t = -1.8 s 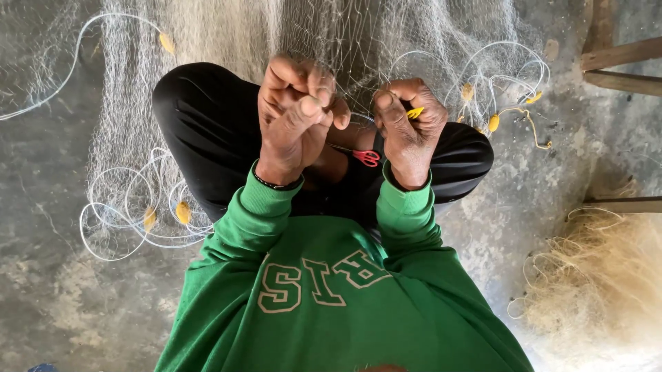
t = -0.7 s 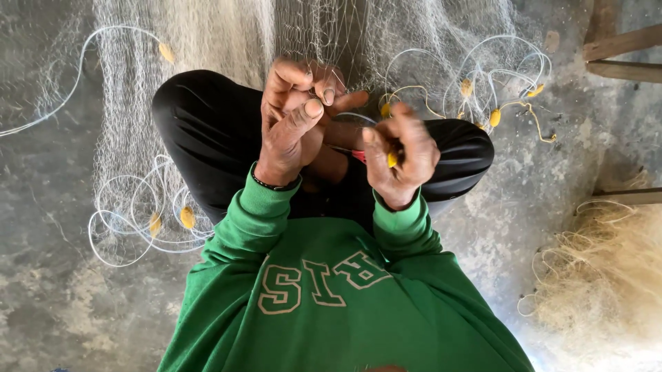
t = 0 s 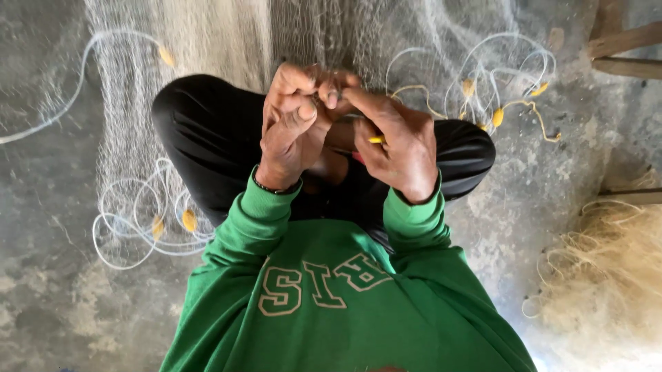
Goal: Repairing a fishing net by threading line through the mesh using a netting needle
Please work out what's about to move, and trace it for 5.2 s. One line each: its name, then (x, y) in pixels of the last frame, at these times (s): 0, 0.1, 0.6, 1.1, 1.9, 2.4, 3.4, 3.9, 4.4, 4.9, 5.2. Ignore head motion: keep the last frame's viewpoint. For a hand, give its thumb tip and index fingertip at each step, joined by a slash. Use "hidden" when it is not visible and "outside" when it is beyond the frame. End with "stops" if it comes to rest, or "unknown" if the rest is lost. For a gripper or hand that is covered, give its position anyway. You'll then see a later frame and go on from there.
yellow netting needle: (378, 141) (392, 139) (426, 147) (401, 154) (401, 110) (358, 100) (372, 82) (345, 113) (498, 211) (379, 182) (367, 133)
white fishing net with yellow floats: (331, 43) (332, 41) (331, 48) (332, 42) (329, 34) (317, 34) (328, 37) (323, 37) (322, 33) (325, 41) (326, 40)
left hand: (309, 110)/(311, 94) (308, 104)/(305, 87) (322, 108)/(302, 90) (332, 94)/(311, 82) (325, 100)/(293, 102) (333, 108)/(297, 107) (319, 98)/(287, 95) (326, 100)/(286, 103) (327, 102)/(290, 104) (327, 114)/(299, 106) (340, 118)/(305, 101)
right hand: (363, 118)/(351, 92) (371, 112)/(370, 84) (385, 130)/(383, 137) (363, 149)/(360, 143) (401, 104)/(384, 80) (357, 98)/(354, 102) (364, 76)/(358, 76) (348, 109)/(348, 96) (501, 229)/(461, 232) (392, 179)/(361, 178) (375, 140)/(368, 130)

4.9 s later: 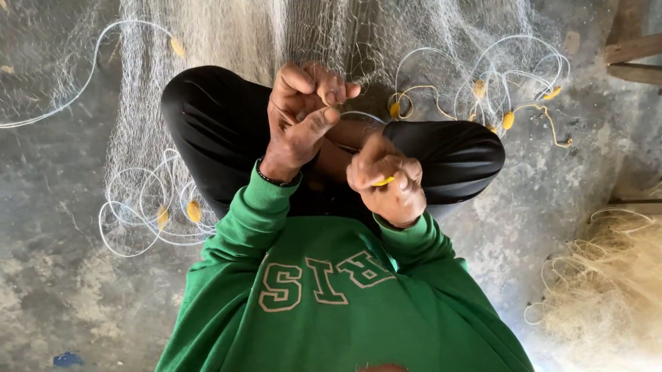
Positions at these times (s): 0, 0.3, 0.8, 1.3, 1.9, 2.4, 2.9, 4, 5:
yellow netting needle: (385, 182) (375, 133) (386, 113) (395, 173) (370, 130) (362, 146) (349, 144) (416, 246) (428, 133)
left hand: (335, 112)/(307, 103) (348, 117)/(313, 99) (316, 120)/(305, 108) (325, 125)/(310, 117) (329, 134)/(317, 138) (340, 139)/(330, 137) (346, 130)/(332, 128) (315, 97)/(305, 83) (290, 91)/(282, 74)
right hand: (398, 180)/(366, 178) (382, 140)/(376, 130) (388, 114)/(386, 108) (408, 172)/(403, 172) (367, 125)/(361, 122) (362, 144)/(367, 138) (348, 145)/(347, 139) (421, 277)/(428, 294) (438, 122)/(428, 123)

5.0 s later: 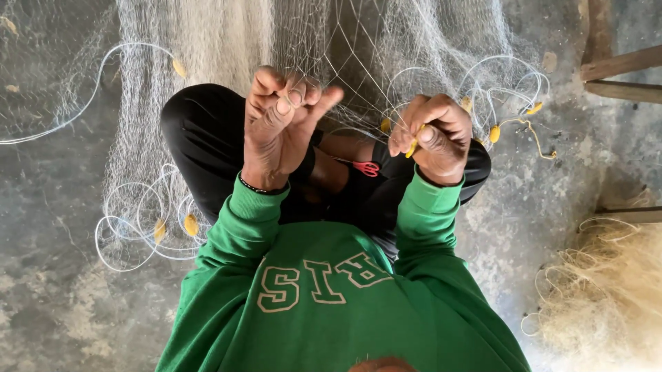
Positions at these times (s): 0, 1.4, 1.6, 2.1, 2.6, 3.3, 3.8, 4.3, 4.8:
yellow netting needle: (416, 142) (355, 130) (351, 130) (340, 142) (334, 220) (346, 106) (342, 130) (370, 221) (345, 184)
white fishing net with yellow floats: (335, 52) (337, 56) (332, 55) (341, 55) (332, 58) (304, 59) (311, 59) stops
left hand: (287, 104)/(280, 88) (295, 133)/(294, 114) (292, 132)/(292, 115) (299, 133)/(302, 119) (335, 125)/(312, 124) (312, 117)/(329, 123) (320, 118)/(325, 129) (331, 125)/(307, 124) (318, 126)/(324, 130)
right hand: (425, 131)/(415, 133) (364, 131)/(360, 129) (360, 131)/(355, 129) (341, 156)/(334, 156) (330, 224)/(318, 220) (354, 105)/(350, 107) (339, 134)/(350, 125) (372, 243)/(375, 238) (362, 176)/(349, 186)

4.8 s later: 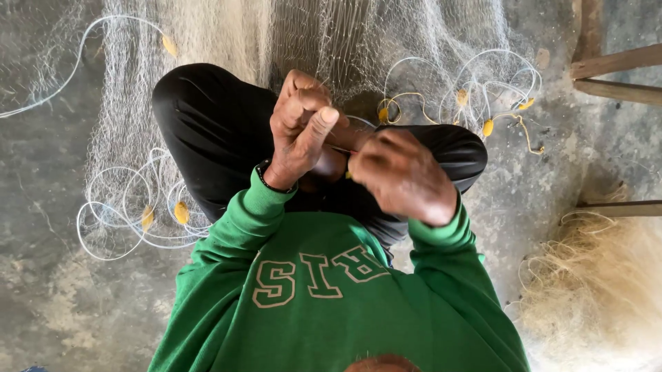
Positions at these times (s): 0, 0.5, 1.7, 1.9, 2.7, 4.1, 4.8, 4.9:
yellow netting needle: (352, 174) (355, 100) (352, 180) (353, 112) (353, 113) (350, 111) (346, 121) (357, 118)
white fishing net with yellow floats: (331, 41) (326, 43) (329, 39) (333, 39) (338, 40) (337, 39) (363, 42) (368, 42)
left hand: (331, 112)/(335, 117) (319, 107)/(334, 120) (312, 119)/(313, 94) (317, 132)/(317, 99) (332, 137)/(326, 103) (332, 126)/(320, 100) (326, 96)/(343, 108) (333, 98)/(345, 106)
right hand: (369, 166)/(356, 176) (359, 95)/(365, 104) (374, 185)/(356, 175) (357, 110)/(363, 108) (356, 109)/(365, 113) (353, 109)/(355, 105) (351, 119)/(341, 112) (353, 117)/(346, 114)

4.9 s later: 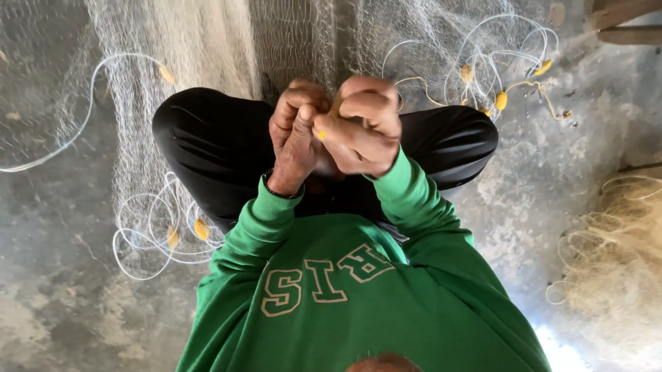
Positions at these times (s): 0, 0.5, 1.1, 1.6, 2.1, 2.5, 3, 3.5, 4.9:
yellow netting needle: (327, 124) (344, 185) (293, 143) (282, 141) (279, 136) (279, 144) (267, 149) (269, 149) (214, 137)
small red-handled scissors: (363, 152) (363, 152) (363, 152) (367, 152) (373, 151) (380, 150) (340, 112) (342, 115) hidden
white fishing net with yellow floats: (329, 43) (331, 44) (343, 45) (330, 38) (328, 35) (338, 42) (320, 42) (319, 45) (301, 34)
left hand: (303, 106)/(319, 111) (339, 114)/(311, 96) (292, 125)/(327, 123) (260, 114)/(289, 116) (255, 110)/(283, 107) (255, 125)/(282, 117) (242, 132)/(277, 120) (242, 131)/(280, 121) (172, 117)/(208, 109)
right hand: (322, 123)/(315, 122) (373, 209)/(365, 204) (319, 155)/(322, 151) (354, 152)/(353, 151) (356, 158)/(350, 153) (373, 141)/(357, 124) (347, 108)/(341, 108) (344, 109)/(340, 113) (353, 153)/(352, 154)

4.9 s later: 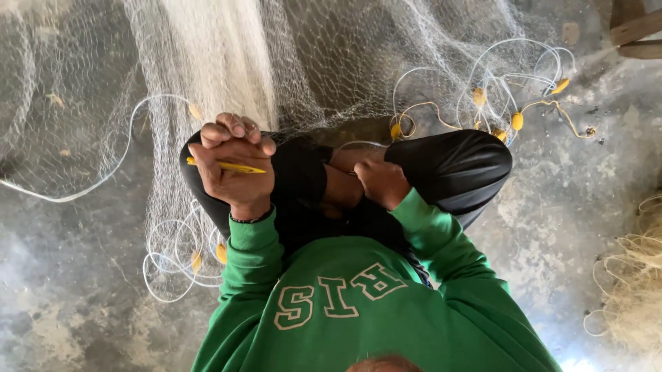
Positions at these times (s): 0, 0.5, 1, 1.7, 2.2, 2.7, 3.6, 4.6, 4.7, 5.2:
yellow netting needle: (228, 165) (232, 163) (225, 162) (314, 163) (343, 155) (350, 110) (265, 163) (250, 171) (247, 169) (383, 164)
white fishing net with yellow floats: (305, 70) (310, 58) (312, 45) (316, 45) (331, 34) (380, 19) (330, 27) (327, 7) outside outside
left hand: (191, 149)/(223, 141) (197, 146)/(229, 141) (190, 145)/(221, 142) (309, 141)/(334, 153) (335, 127)/(351, 108) (375, 89)/(376, 77) (280, 138)/(281, 108) (253, 142)/(276, 120) (253, 143)/(273, 121) (415, 151)/(431, 137)
right hand: (364, 174)/(363, 175) (364, 173)/(364, 177) (365, 176)/(366, 177) (389, 143)/(398, 49) (497, 55)/(490, 59) (569, 63)/(542, 57) (501, 24)/(468, 6) (491, 41)/(478, 46) (491, 36)/(478, 35) (388, 60)/(386, 52)

